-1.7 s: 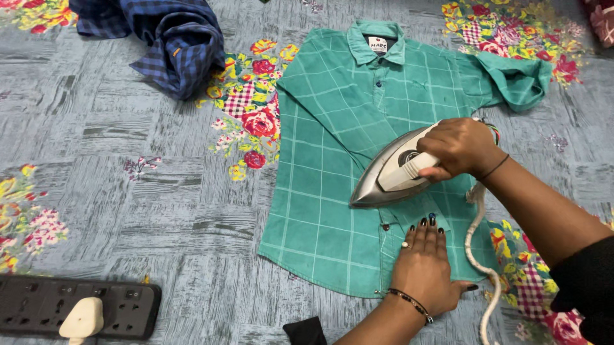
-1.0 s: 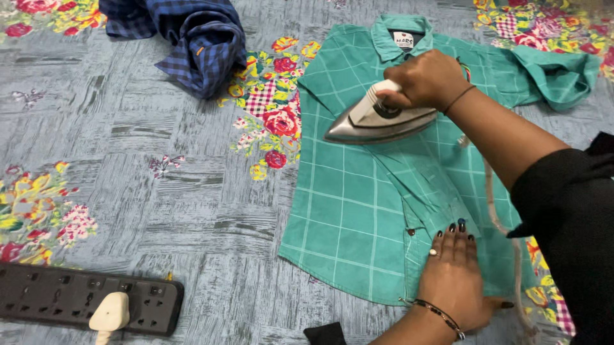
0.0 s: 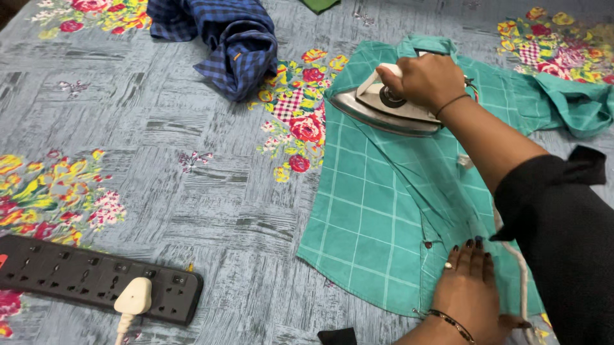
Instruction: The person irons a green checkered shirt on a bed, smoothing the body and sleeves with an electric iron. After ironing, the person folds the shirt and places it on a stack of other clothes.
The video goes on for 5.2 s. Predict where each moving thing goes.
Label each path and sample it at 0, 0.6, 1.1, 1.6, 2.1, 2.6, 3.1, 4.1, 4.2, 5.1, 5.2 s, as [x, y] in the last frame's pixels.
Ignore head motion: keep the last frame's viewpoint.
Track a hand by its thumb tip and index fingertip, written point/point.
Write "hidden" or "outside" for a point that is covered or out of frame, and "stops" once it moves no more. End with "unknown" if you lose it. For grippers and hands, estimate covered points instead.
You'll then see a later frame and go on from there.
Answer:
white electric iron: [393, 103] [384, 90] [367, 79] [400, 99] [390, 83] [377, 71] [378, 103] [359, 103] [359, 101] [430, 172] [442, 186]
left hand: [524, 323]/[481, 254] [512, 311]/[484, 253] [494, 276]/[484, 258] [502, 308]/[487, 261] [491, 284]/[482, 260] [503, 298]/[486, 260] [502, 321]/[485, 258] [493, 286]/[488, 257] [490, 286]/[485, 262] [533, 324]/[518, 322] [552, 344]/[536, 340]
right hand: [380, 72]/[405, 81] [371, 56]/[399, 64] [356, 18]/[383, 39] [402, 76]/[395, 37] [389, 56]/[386, 19] [377, 44]/[376, 7] [380, 73]/[372, 35] [356, 82]/[338, 46] [356, 82]/[339, 46] [424, 156]/[430, 133] [437, 169]/[440, 149]

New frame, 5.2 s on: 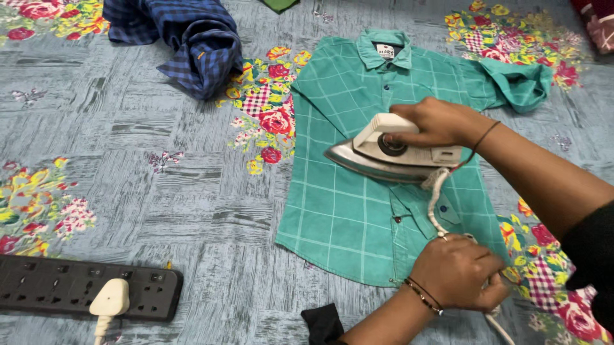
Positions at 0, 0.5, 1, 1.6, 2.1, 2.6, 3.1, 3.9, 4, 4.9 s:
white electric iron: [393, 151] [438, 214] [475, 256] [575, 164] [567, 163] [572, 166] [577, 168] [582, 173] stops
green checkered shirt: [389, 182] [389, 182] [389, 182] [389, 182] [389, 182] [389, 182] [389, 182] [389, 182] [389, 182] [375, 151]
left hand: [495, 276]/[483, 275] [385, 182]/[395, 176] [400, 195]/[407, 189] [400, 195]/[403, 191] [459, 213]/[449, 204] [491, 271]/[487, 262] [566, 314]/[542, 288] [495, 241]/[485, 241] [473, 234]/[465, 235] [439, 196]/[438, 190]
right hand: [392, 142]/[394, 125] [451, 214]/[448, 192] [506, 268]/[492, 246] [590, 189]/[584, 192] [556, 189]/[550, 191] [555, 197]/[564, 205] [545, 209]/[553, 208] outside [536, 123]/[539, 130] [483, 76]/[501, 62]

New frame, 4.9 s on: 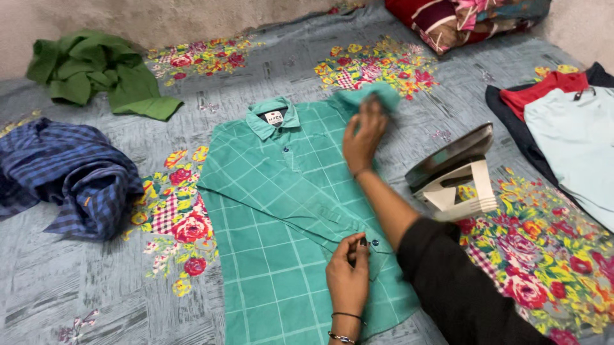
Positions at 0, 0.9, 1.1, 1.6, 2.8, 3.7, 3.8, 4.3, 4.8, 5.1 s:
left hand: [364, 244]/[362, 237] [318, 150]/[324, 160] [331, 142]/[325, 153] [301, 133]/[297, 124] [324, 295]/[308, 281] [278, 285]/[268, 271] [283, 232]/[274, 230] [305, 123]/[308, 117] [302, 116]/[303, 106] [308, 118]/[303, 107]
right hand: [356, 117]/[364, 102] [366, 154]/[375, 149] [366, 150]/[363, 151] [367, 152]/[360, 177] [346, 162]/[345, 160] [343, 173]/[343, 162] [344, 170]/[348, 158] [350, 170]/[355, 156] [353, 137]/[357, 138] [358, 137]/[361, 136]

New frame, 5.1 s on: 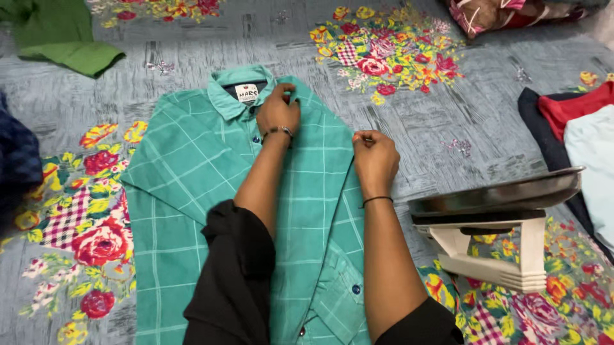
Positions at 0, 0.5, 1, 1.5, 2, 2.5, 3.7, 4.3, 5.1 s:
green checkered shirt: [269, 216] [266, 216] [263, 217] [268, 219] [268, 219] [268, 219] [268, 219] [276, 225] [271, 247]
left hand: [296, 102]/[292, 88] [303, 84]/[308, 78] [307, 94]/[310, 81] [339, 107]/[338, 92] [327, 100]/[315, 80] [321, 124]/[320, 101] [292, 300]/[288, 283] outside outside
right hand: [357, 137]/[361, 136] [366, 134]/[370, 135] [370, 131]/[377, 129] [340, 134]/[348, 118] [328, 145]/[351, 124] [322, 146]/[352, 120] [291, 167]/[303, 155] outside outside

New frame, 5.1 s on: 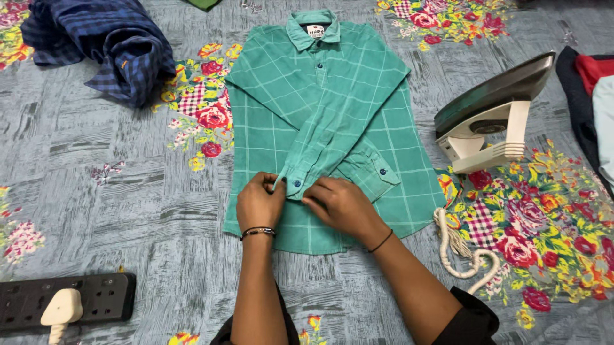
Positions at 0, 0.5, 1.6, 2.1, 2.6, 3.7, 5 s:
white electric iron: [490, 118] [490, 118] [485, 107] [324, 145] [350, 160] [365, 124] [384, 79]
left hand: [281, 181]/[274, 181] [308, 171]/[307, 155] [316, 191]/[315, 180] [306, 199]/[299, 189] [301, 191]/[298, 183] [345, 186]/[332, 157] [348, 186]/[333, 153]
right hand: [305, 203]/[308, 197] [317, 196]/[319, 179] [480, 134]/[505, 129] [312, 123]/[352, 133] [333, 148]/[374, 145] [352, 113]/[389, 108] [370, 54]/[404, 56]

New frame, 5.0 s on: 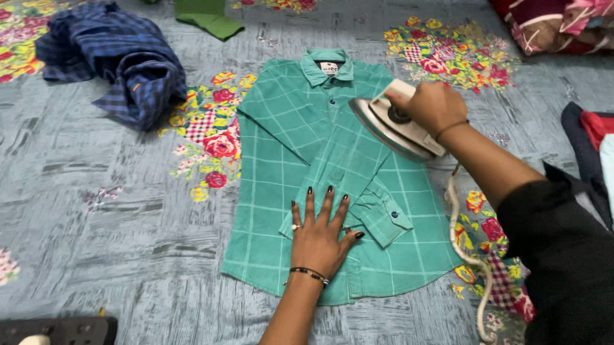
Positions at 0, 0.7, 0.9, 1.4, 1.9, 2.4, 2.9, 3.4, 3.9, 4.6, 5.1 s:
white electric iron: [399, 123] [420, 87] [422, 78] [391, 133] [409, 93] [412, 87] [390, 129] [412, 95] [384, 151] [374, 181] [360, 218]
left hand: [360, 233]/[346, 196] [359, 228]/[343, 193] [361, 228]/[346, 192] [320, 218]/[329, 192] [321, 216]/[328, 190] [322, 213]/[328, 190] [330, 216]/[340, 196] [330, 213]/[340, 193] [321, 200]/[324, 193] [367, 121]/[351, 138] [357, 148]/[363, 134]
right hand: [387, 98]/[420, 102] [418, 57]/[449, 64] [415, 55]/[450, 65] [378, 110]/[412, 114] [400, 66]/[432, 73] [405, 59]/[439, 68] [381, 105]/[415, 109] [406, 68]/[437, 73] [375, 127]/[407, 131] [360, 160]/[393, 164] [331, 198]/[366, 198]

